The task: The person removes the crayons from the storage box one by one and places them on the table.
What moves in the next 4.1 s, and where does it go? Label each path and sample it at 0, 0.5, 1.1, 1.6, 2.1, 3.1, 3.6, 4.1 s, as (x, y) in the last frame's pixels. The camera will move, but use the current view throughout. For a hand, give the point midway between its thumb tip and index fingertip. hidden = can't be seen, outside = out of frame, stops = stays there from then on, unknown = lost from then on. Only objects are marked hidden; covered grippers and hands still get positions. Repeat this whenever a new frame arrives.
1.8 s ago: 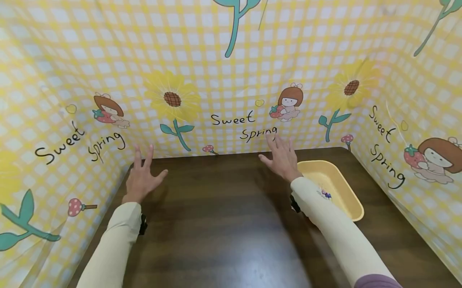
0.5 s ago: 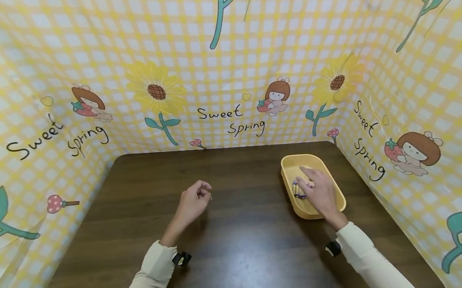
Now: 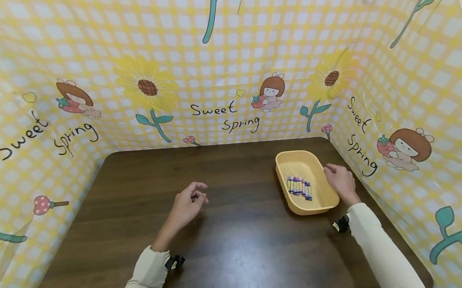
yellow plastic storage box: (306, 182) (306, 182) (294, 186) (273, 190) (253, 193) (241, 193) stops
left hand: (199, 192) (196, 195) (197, 196) (194, 198) (190, 199) (203, 187) (234, 178) (226, 185)
right hand: (317, 165) (315, 174) (303, 176) (283, 180) (265, 182) (254, 185) stops

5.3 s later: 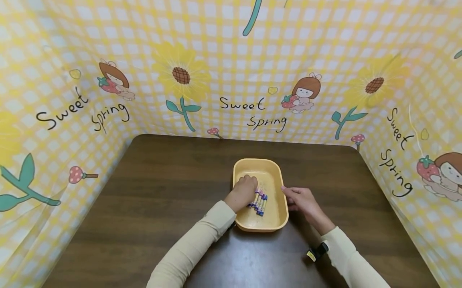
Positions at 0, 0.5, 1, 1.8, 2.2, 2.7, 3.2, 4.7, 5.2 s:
blue crayon: hidden hidden hidden hidden hidden (260, 187) (246, 179) (217, 192) (214, 193)
left hand: (245, 189) (245, 190) (246, 192) (247, 189) (245, 189) (247, 183) (235, 175) (207, 189) (206, 191)

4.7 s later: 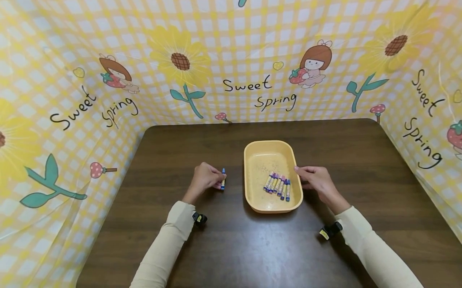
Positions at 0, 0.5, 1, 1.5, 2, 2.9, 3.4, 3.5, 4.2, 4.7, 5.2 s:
left hand: (218, 177) (216, 178) (216, 179) (214, 165) (236, 156) (249, 158) (253, 159) (255, 160) (256, 162) stops

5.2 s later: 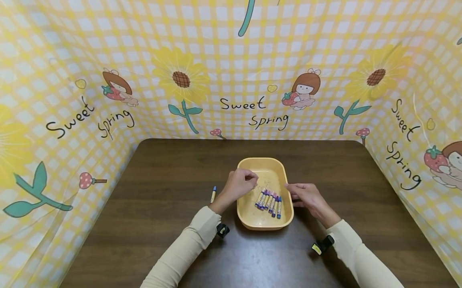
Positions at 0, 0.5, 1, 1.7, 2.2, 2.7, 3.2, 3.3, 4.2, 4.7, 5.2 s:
pale peach crayon: hidden hidden hidden hidden hidden hidden hidden hidden (262, 188) (253, 182) (231, 179)
left hand: (250, 179) (250, 182) (252, 190) (249, 193) (253, 194) (254, 195) (254, 194) (254, 194) (256, 188) (246, 181) (225, 178)

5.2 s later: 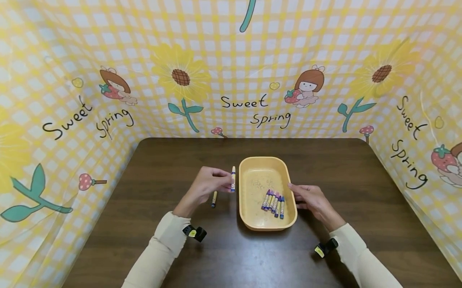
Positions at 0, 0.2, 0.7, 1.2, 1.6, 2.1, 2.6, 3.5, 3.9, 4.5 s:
pale peach crayon: (233, 179) (226, 180) (207, 184) (202, 189) (206, 192) stops
left hand: (227, 179) (219, 180) (201, 183) (195, 189) (199, 191) (202, 193) (200, 187) (223, 174) (235, 175) (245, 173)

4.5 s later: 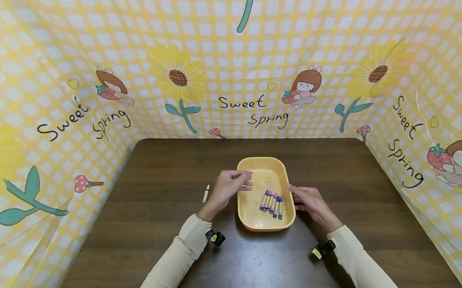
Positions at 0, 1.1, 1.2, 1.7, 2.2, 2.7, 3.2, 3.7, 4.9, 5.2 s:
left hand: (243, 174) (255, 183) (256, 184) (256, 192) (254, 198) (255, 197) (254, 198) (254, 198) (258, 197) (258, 197)

